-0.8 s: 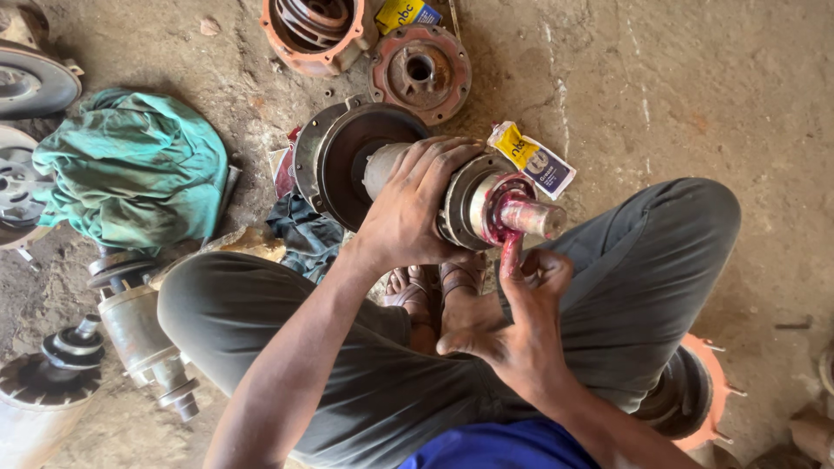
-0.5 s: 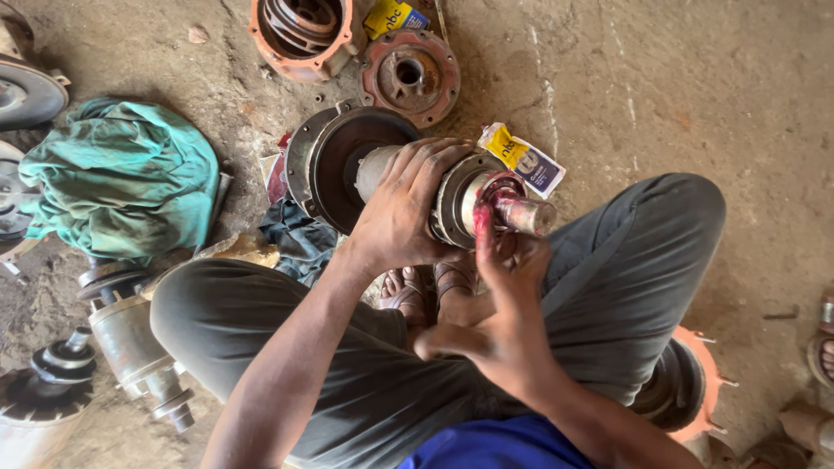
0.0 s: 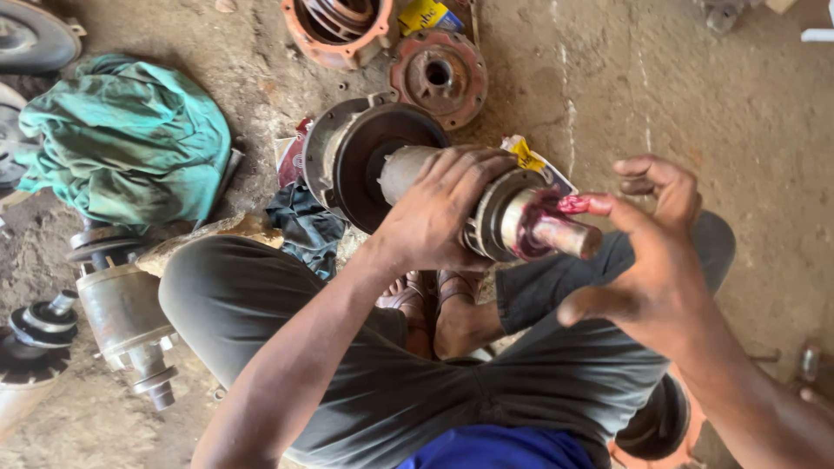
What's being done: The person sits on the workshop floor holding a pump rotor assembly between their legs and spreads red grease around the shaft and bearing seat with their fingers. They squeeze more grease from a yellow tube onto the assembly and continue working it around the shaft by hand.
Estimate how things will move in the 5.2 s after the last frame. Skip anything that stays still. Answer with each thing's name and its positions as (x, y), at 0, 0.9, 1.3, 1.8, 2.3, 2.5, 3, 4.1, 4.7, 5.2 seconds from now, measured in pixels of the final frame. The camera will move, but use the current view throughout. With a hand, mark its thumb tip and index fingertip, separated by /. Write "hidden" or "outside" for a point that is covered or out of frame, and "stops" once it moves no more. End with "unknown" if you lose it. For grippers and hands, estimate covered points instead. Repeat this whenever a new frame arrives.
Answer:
metal pump rotor assembly: (437, 186) (444, 187) (447, 184) (442, 184) (429, 187) (423, 189) (413, 187) (437, 185) stops
left hand: (495, 261)/(511, 157) (516, 260)/(527, 154) (507, 262)/(527, 148) (506, 256)/(520, 150) (485, 264)/(499, 154) (469, 265)/(487, 158) (455, 267)/(470, 158) (493, 257)/(506, 153) (501, 261)/(510, 153) (487, 257)/(505, 148)
right hand: (571, 320)/(588, 209) (526, 324)/(567, 223) (534, 317)/(566, 211) (499, 329)/(519, 237) (504, 342)/(609, 254) (466, 312)/(563, 237) (463, 322)/(548, 235) (614, 327)/(531, 249) (486, 332)/(538, 234) (471, 337)/(532, 248)

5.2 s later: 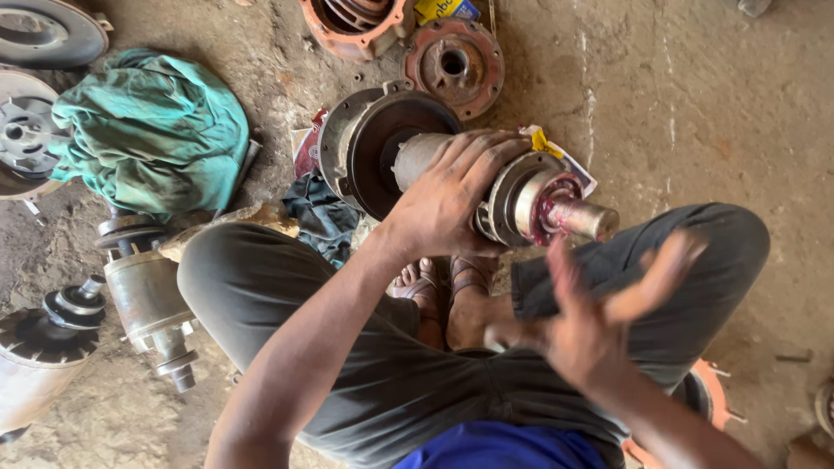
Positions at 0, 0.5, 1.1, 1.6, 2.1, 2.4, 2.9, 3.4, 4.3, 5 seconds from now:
left hand: (503, 250)/(522, 138) (522, 250)/(531, 139) (516, 252)/(525, 141) (492, 251)/(510, 142) (488, 254)/(506, 144) (484, 251)/(501, 141) (492, 248)/(507, 140) (504, 241)/(523, 134) (513, 250)/(526, 138) (519, 248)/(515, 147)
right hand: (485, 330)/(548, 240) (525, 329)/(550, 231) (511, 343)/(573, 244) (501, 301)/(590, 217) (509, 321)/(564, 239) (500, 310)/(564, 232) (441, 393)/(516, 243) (517, 317)/(533, 184) (484, 330)/(561, 184) (556, 278)/(547, 209)

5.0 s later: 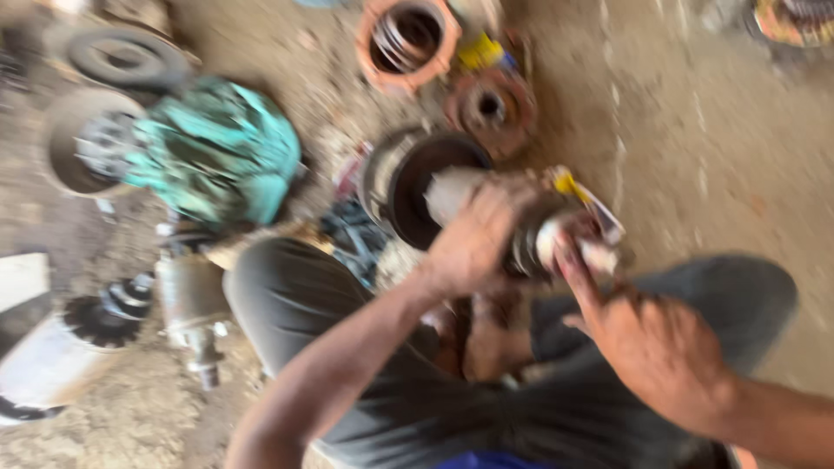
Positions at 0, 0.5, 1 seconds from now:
metal pump rotor assembly: (474, 208) (495, 193) (494, 200)
left hand: (540, 285)/(542, 187) (547, 255)/(556, 166) (546, 268)/(557, 167)
right hand: (577, 319)/(571, 249) (558, 223)/(541, 177) (591, 323)/(579, 258)

